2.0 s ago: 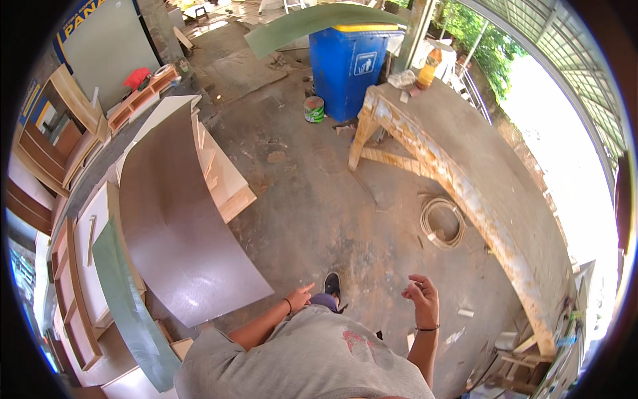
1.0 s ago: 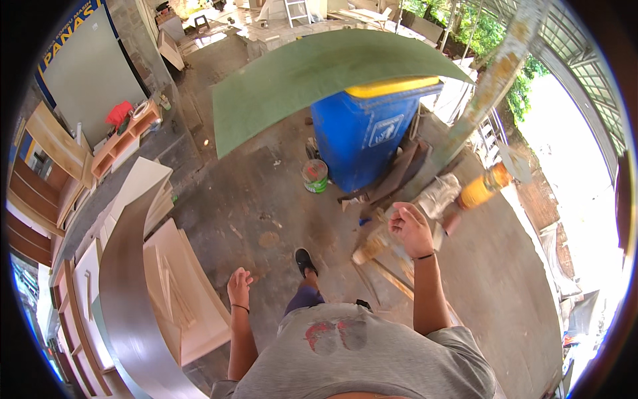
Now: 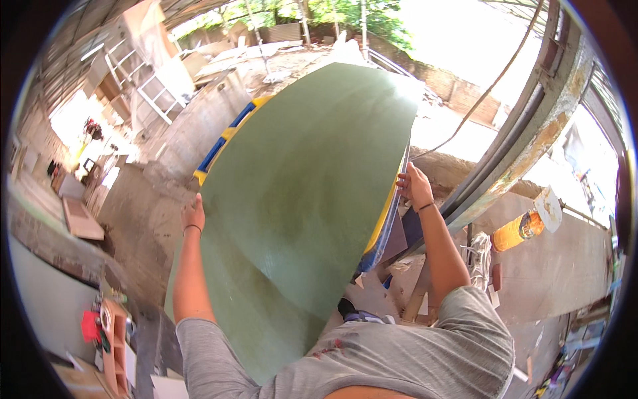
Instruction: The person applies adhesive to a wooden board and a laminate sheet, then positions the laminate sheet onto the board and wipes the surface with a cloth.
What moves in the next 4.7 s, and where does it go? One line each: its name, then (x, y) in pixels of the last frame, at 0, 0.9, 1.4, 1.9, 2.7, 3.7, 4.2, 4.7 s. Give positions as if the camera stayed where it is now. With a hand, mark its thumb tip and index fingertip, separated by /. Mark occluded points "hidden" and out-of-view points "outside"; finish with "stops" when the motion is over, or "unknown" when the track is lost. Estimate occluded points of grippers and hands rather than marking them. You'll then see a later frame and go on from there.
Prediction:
large green sheet: (299, 204) (239, 190) (232, 139) (423, 264) (511, 390) (576, 312) (572, 304) (559, 296)
left hand: (199, 197)/(192, 201) (131, 202)/(139, 203) (150, 256)/(158, 251) (176, 239)/(186, 231) (430, 376)/(417, 374) (575, 272)/(565, 277) (582, 258)/(572, 258) (571, 249)/(561, 246)
right hand: (409, 163)/(401, 168) (351, 139)/(344, 151) (361, 257)/(355, 241) outside/(461, 384) outside/(491, 397) (555, 362)/(552, 349) (570, 345)/(567, 336) (573, 334)/(566, 328)

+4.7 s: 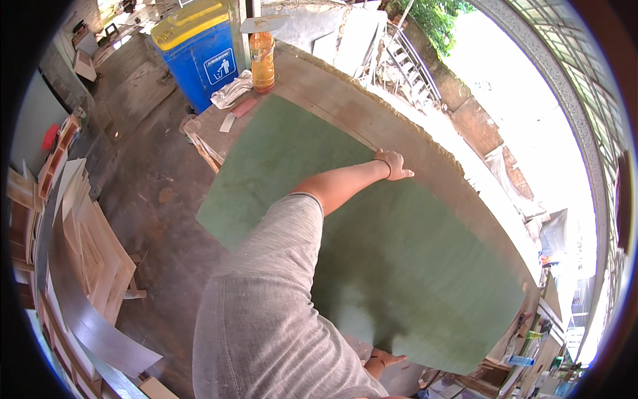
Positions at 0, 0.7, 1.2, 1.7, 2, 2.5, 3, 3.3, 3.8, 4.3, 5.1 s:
large green sheet: (374, 239) (398, 222) (387, 227) (425, 261) (428, 264) (453, 270) (445, 257) (426, 259) (414, 264) (215, 337) (215, 337)
left hand: (413, 175)/(397, 166) (424, 161)/(414, 152) (290, 236)/(276, 226) (287, 230)/(292, 235) (281, 224)/(285, 228) (289, 230)/(291, 226) (277, 233)/(281, 235) (283, 252)/(282, 254) (297, 266)/(288, 266) (267, 263)/(260, 267) (346, 320)/(352, 308)
right hand: (408, 354)/(402, 337) (429, 335)/(420, 318) (397, 332)/(388, 329) (398, 331)/(391, 327) (426, 341)/(417, 334) (446, 342)/(444, 342) (424, 347)/(419, 349) (406, 296)/(414, 275) (462, 236)/(472, 223) (505, 257)/(509, 253) (389, 319)/(365, 309)

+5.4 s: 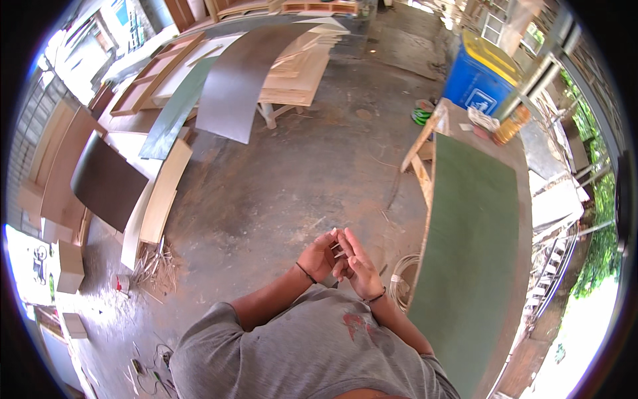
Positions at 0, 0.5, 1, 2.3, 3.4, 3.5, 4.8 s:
brown laminate sheet with white back: (241, 75) (241, 75) (241, 75) (262, 61) (240, 70) (239, 71) (147, 145)
left hand: (331, 231)/(343, 239) (251, 189)/(260, 195) (260, 138)/(266, 138) (240, 131)/(246, 130) (226, 123)/(224, 121) (227, 126)/(224, 125) (170, 317)/(165, 322)
right hand: (356, 254)/(349, 228) (291, 187)/(268, 183) (292, 130)/(272, 131) (336, 39)/(331, 41) outside outside (152, 102)/(153, 103)

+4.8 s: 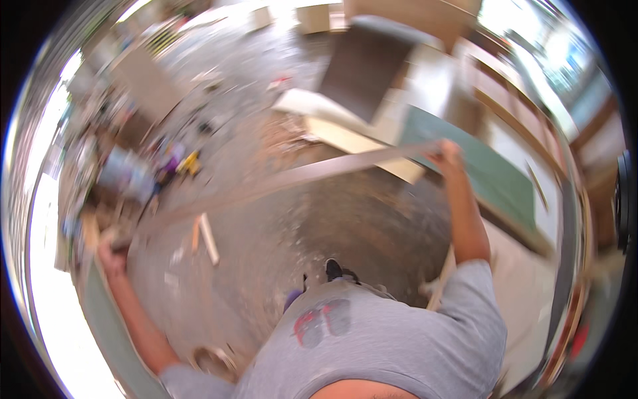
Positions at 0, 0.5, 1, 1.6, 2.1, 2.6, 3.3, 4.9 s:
brown laminate sheet with white back: (294, 177) (170, 213) (119, 332) (68, 351) (76, 364) (69, 341) (91, 383) (68, 286)
left hand: (110, 233)/(113, 223) (62, 237)/(62, 231) unknown
right hand: (441, 141)/(440, 142) (396, 166)/(388, 166) (253, 130)/(249, 132) (68, 161)/(70, 164) (43, 223)/(43, 223) (40, 258)/(39, 260) (49, 262)/(52, 264) (133, 150)/(132, 160)

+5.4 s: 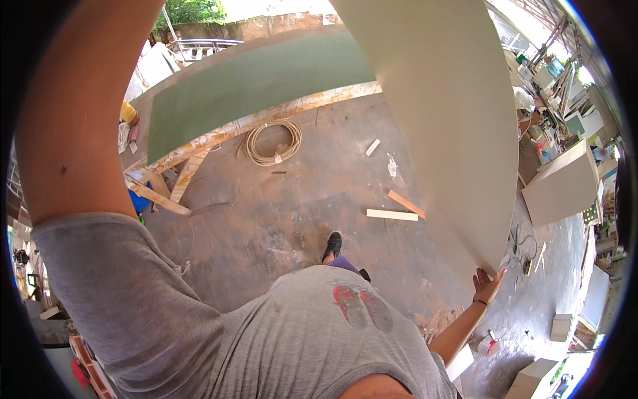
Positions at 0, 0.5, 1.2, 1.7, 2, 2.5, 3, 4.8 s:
brown laminate sheet with white back: (444, 105) (447, 100) (405, 56) (375, 37) (384, 99) (342, 228) (363, 177) (291, 73)
right hand: (502, 269)/(490, 266) (470, 271)/(480, 276) (439, 202)/(451, 202) (441, 166)/(444, 166) (522, 155)/(526, 152) (556, 252)/(569, 247) (573, 251)/(597, 194) unknown

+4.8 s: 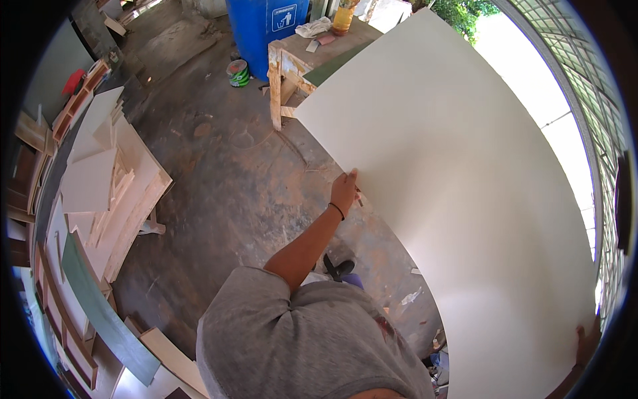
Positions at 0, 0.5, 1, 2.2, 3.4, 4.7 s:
brown laminate sheet with white back: (469, 199) (474, 160) (456, 121) (437, 109) stops
left hand: (357, 173)/(355, 177) (358, 125)/(344, 124) (349, 110)/(337, 110) (336, 104)/(316, 101) stops

